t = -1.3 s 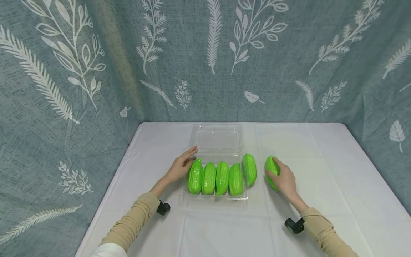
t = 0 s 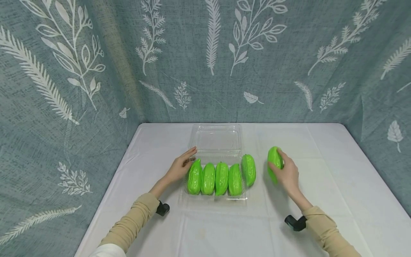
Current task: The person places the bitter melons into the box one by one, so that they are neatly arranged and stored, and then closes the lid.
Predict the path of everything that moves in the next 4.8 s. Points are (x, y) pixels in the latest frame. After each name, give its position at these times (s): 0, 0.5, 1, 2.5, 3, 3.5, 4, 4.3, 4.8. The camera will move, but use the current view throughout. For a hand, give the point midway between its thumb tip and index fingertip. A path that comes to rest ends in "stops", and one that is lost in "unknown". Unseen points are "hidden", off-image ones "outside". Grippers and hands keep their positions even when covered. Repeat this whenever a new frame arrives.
green bitter melon: (275, 164) (278, 157) (279, 154) (249, 154) (238, 157) (227, 161) (218, 164) (211, 166) (205, 168)
right hand: (265, 155) (268, 148) (270, 145) (240, 145) (229, 147) (219, 150) (209, 152) (202, 154) (196, 157)

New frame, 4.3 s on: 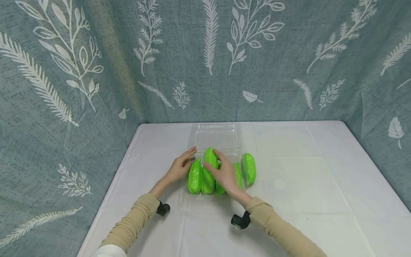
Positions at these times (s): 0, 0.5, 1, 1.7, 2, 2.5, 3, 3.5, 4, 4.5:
green bitter melon: (211, 166) (204, 169) (200, 171) stops
right hand: (201, 155) (195, 157) (194, 160) (194, 161) unknown

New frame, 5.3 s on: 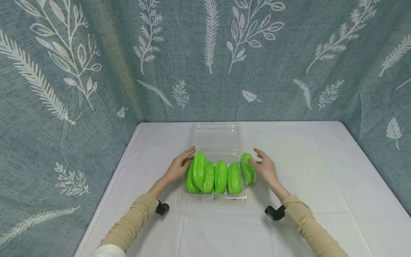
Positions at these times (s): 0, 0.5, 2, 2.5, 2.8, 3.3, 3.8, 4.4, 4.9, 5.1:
green bitter melon: (248, 168) (248, 168) (251, 168) (258, 158) (262, 154) (260, 153) (253, 153) (245, 155) (239, 156) (237, 157)
right hand: (243, 153) (240, 159) (242, 158) (250, 149) (255, 146) (252, 145) (245, 144) (237, 145) (232, 147) (230, 148)

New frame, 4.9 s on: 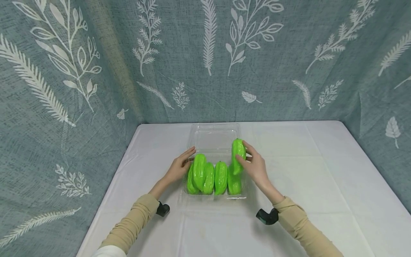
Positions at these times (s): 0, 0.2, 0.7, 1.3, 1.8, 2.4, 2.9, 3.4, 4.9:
green bitter melon: (238, 156) (236, 158) (234, 160) (230, 168) stops
left hand: (186, 155) (185, 155) (185, 155) (186, 155) (186, 155) (186, 155) (186, 154) (186, 154) (183, 140)
right hand: (231, 147) (229, 148) (226, 151) (222, 158) (221, 161) (220, 161) (221, 161) (223, 159) (233, 142)

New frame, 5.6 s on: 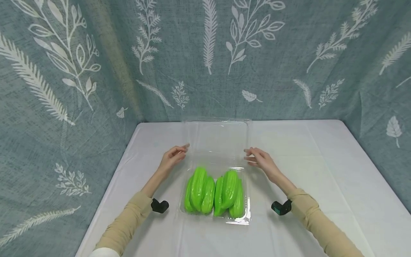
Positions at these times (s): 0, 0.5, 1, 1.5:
green bitter melon: (198, 188) (197, 178) (198, 176) (207, 165)
green bitter melon: (230, 188) (228, 179) (228, 179) (235, 165)
clear plastic clamshell box: (216, 184) (212, 178) (213, 182) (222, 170)
left hand: (180, 152) (180, 153) (180, 152) (190, 148)
right hand: (239, 151) (238, 154) (235, 171) (246, 177)

